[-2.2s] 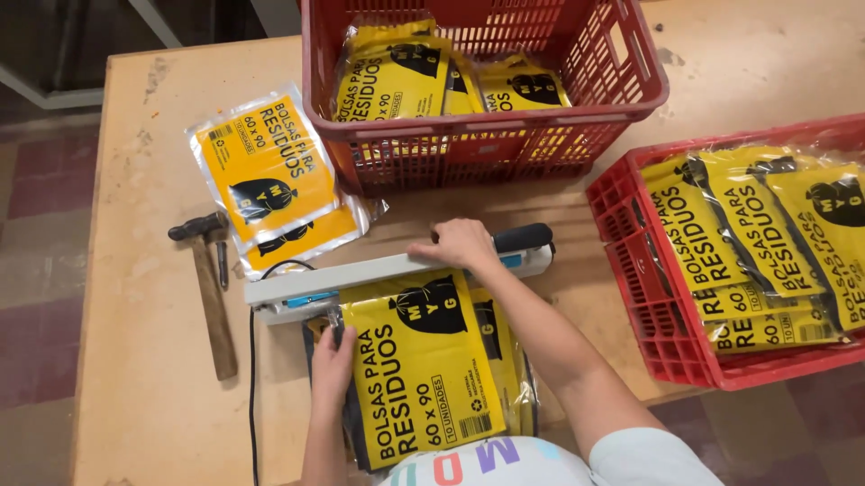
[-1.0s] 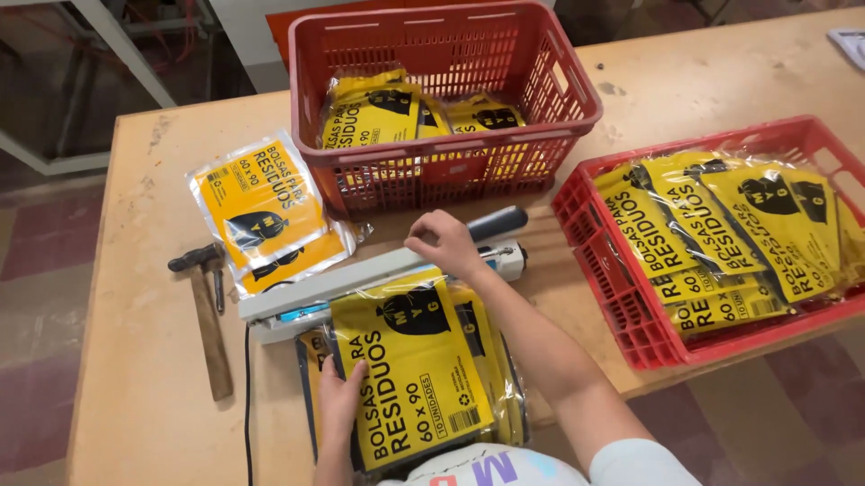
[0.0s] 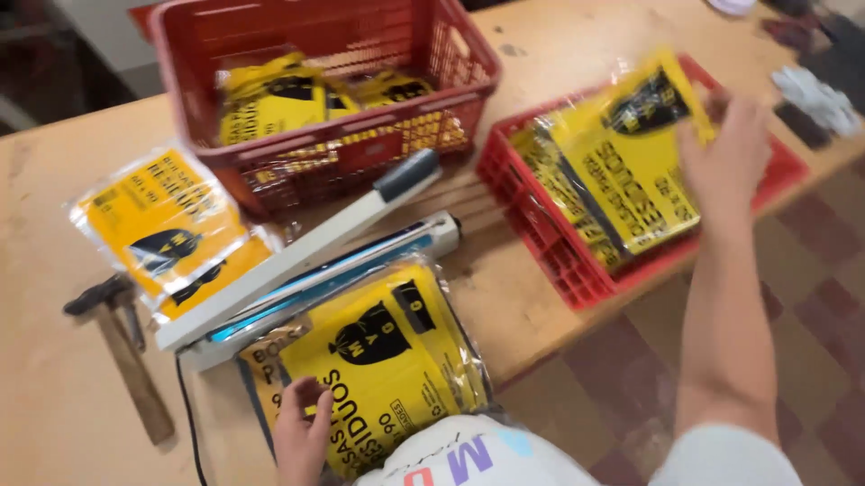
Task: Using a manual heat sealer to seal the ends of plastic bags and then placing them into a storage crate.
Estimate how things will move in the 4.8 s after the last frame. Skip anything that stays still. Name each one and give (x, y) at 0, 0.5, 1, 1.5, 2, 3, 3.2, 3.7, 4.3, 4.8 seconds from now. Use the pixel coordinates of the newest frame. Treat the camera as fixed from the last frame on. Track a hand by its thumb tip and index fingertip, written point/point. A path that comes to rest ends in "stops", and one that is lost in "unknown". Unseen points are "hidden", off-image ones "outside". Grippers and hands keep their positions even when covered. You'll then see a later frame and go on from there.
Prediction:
white heat sealer lever with dark grip: (304, 250) (304, 250) (304, 250) (304, 250) (304, 250) (318, 269) (316, 271) (313, 265) (303, 253) (303, 253)
yellow pack of trash bags: (632, 155) (676, 157) stops
yellow pack of trash bags: (372, 378) (370, 376) (371, 383) (387, 362) (375, 348) (364, 330) (363, 329) (367, 340) (375, 349) (528, 222)
left hand: (329, 387)/(318, 377) (324, 392)/(289, 382) (318, 384)/(279, 376) (294, 343)/(298, 345) (278, 323)/(281, 323) (286, 326)/(297, 333) (301, 334)/(304, 336) (312, 334)/(310, 338) (315, 362)/(318, 362) (320, 380)/(325, 380)
right hand: (675, 128)/(698, 106) (396, 319)/(402, 294) (390, 333)/(398, 338) (411, 287)/(412, 285) (395, 263)/(401, 264) (318, 251)/(348, 238) (319, 252)/(349, 237) (320, 241)/(346, 232) (408, 314)/(416, 287) (601, 192)/(611, 184)

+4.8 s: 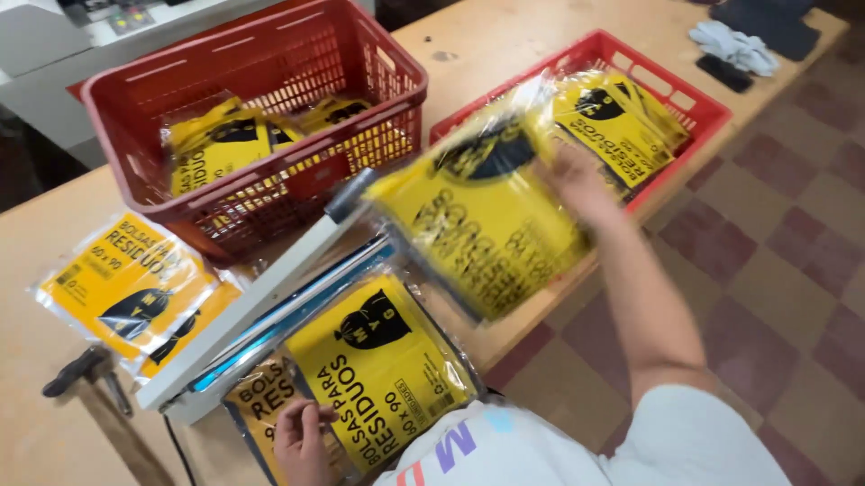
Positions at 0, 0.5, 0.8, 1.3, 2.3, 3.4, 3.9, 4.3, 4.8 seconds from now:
yellow pack of trash bags: (484, 216) (586, 149) stops
yellow pack of trash bags: (378, 371) (373, 371) (374, 372) (385, 369) (366, 384) (359, 371) stops
left hand: (309, 406)/(314, 405) (338, 408)/(317, 401) (335, 412)/(311, 406) (329, 373)/(320, 372) (266, 365)/(268, 363) (254, 359)/(249, 362) (409, 362)/(386, 332) (272, 378)/(251, 388) (264, 379)/(266, 384)
right hand: (534, 174)/(540, 165) (407, 297)/(409, 276) (394, 293)/(397, 278) (400, 286)/(400, 278) (365, 293)/(372, 293) (357, 266)/(359, 253) (357, 257)/(356, 246) (367, 283)/(379, 269) (285, 265)/(298, 264)

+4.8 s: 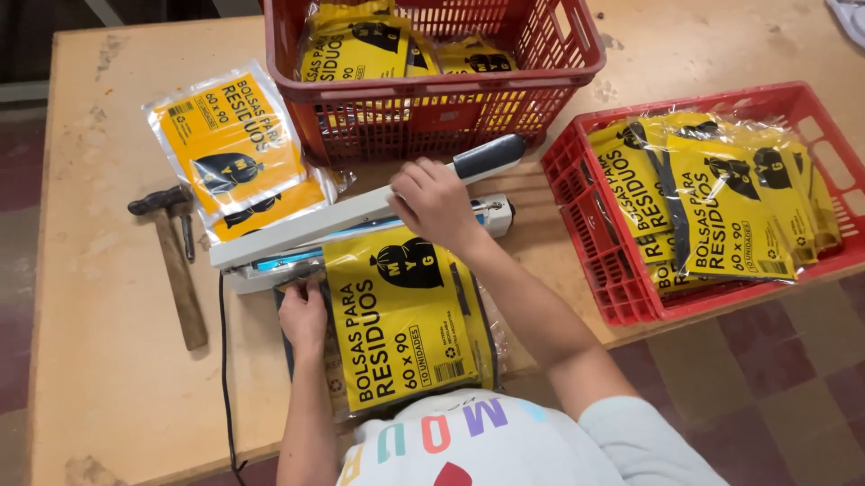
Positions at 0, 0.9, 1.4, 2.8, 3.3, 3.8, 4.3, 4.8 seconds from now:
white heat sealer lever with dark grip: (369, 205) (362, 222) (361, 223) (367, 204) stops
yellow pack of trash bags: (401, 317) (400, 315) (398, 315) (406, 312) (704, 201) (708, 207) stops
yellow pack of trash bags: hidden hidden hidden hidden (420, 329) (418, 329) (398, 326) (393, 315)
left hand: (313, 281)/(312, 285) (332, 288)/(335, 299) (343, 297)/(343, 301) (354, 322)/(348, 324) (360, 322)/(351, 315) (359, 311)/(338, 306) (323, 289)/(318, 288) (306, 272)/(300, 275)
right hand: (390, 191)/(402, 196) (365, 203)/(401, 209) (368, 195)/(404, 209) (448, 294)/(444, 283) (745, 200)/(775, 180) (452, 276)/(459, 264) (430, 238)/(434, 234) (431, 222)/(436, 222)

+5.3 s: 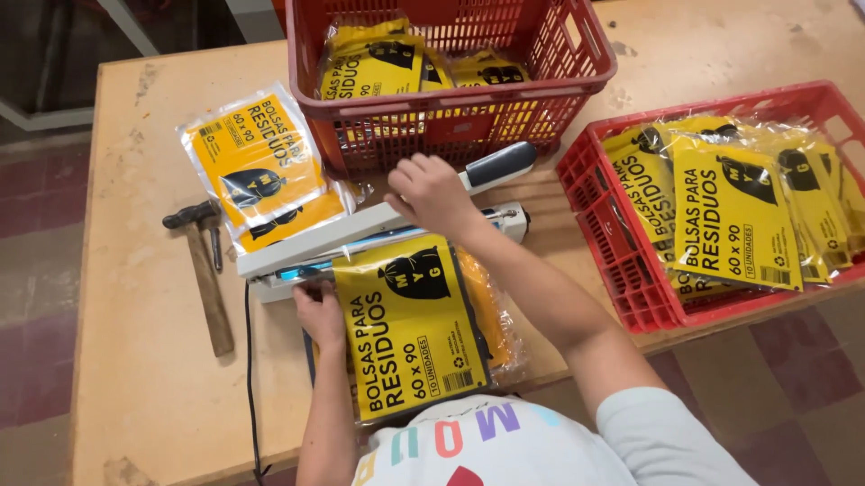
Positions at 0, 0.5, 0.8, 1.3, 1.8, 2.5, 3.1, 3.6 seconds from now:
yellow pack of trash bags: (411, 328) (406, 329) (404, 327) (401, 324) (405, 325) (412, 355) (423, 323) (588, 201)
left hand: (325, 283)/(318, 283) (318, 284)/(309, 287) (328, 287)/(312, 289) (370, 314)/(356, 313) (376, 316)/(366, 314) (368, 371)/(372, 347) (379, 351)/(381, 344) unknown
right hand: (388, 198)/(402, 193) (392, 207)/(415, 212) (386, 219)/(415, 222) (383, 218)/(410, 207) (383, 215)/(407, 210) (403, 284)/(431, 294) (511, 288)/(512, 258) (652, 243)/(650, 239)

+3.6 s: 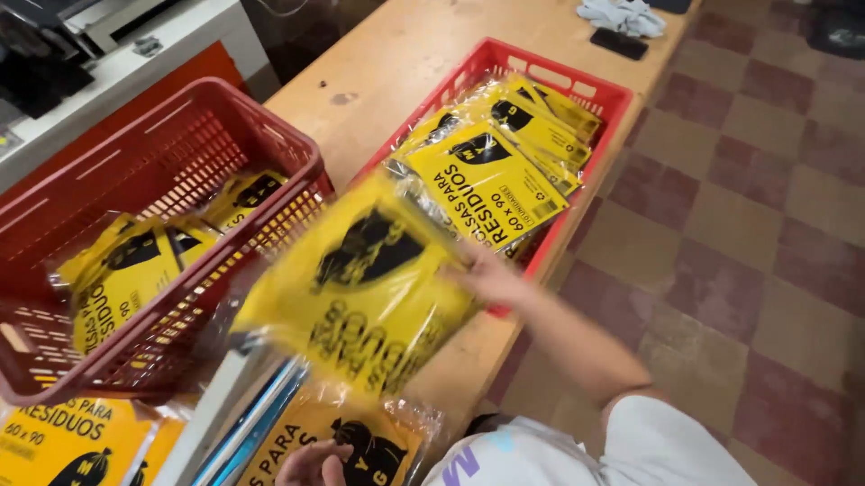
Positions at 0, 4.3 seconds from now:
bunch of yellow trash bag packs: (135, 277) (5, 241)
right hand: (437, 274)/(438, 268) outside

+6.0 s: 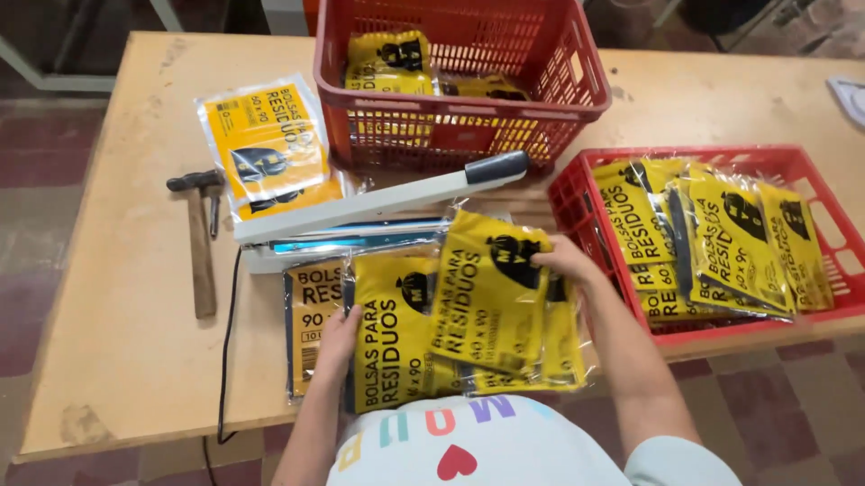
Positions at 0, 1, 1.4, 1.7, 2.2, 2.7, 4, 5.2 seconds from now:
white heat sealer lever with dark grip: (381, 201) (381, 201) (381, 201) (381, 201) (381, 201) (381, 201) (381, 205) (379, 225)
yellow pack of trash bags: (396, 331) (387, 330) (389, 332) (395, 330) (392, 325) (394, 323) (395, 315) (392, 311)
bunch of yellow trash bag packs: (503, 304) (552, 311) stops
left hand: (360, 313)/(365, 318) (325, 277)/(329, 279) (322, 273)/(322, 273) (378, 286)/(369, 279) (451, 333)/(437, 289) (425, 316)/(412, 278) (322, 254)/(324, 259) (344, 260)/(336, 269)
right hand: (531, 262)/(530, 256) (432, 259)/(439, 257) (441, 246)/(443, 235) (439, 247)/(435, 237) (457, 225)/(452, 219) (440, 233)/(443, 238) (384, 188)/(402, 185) (384, 203)/(411, 218)

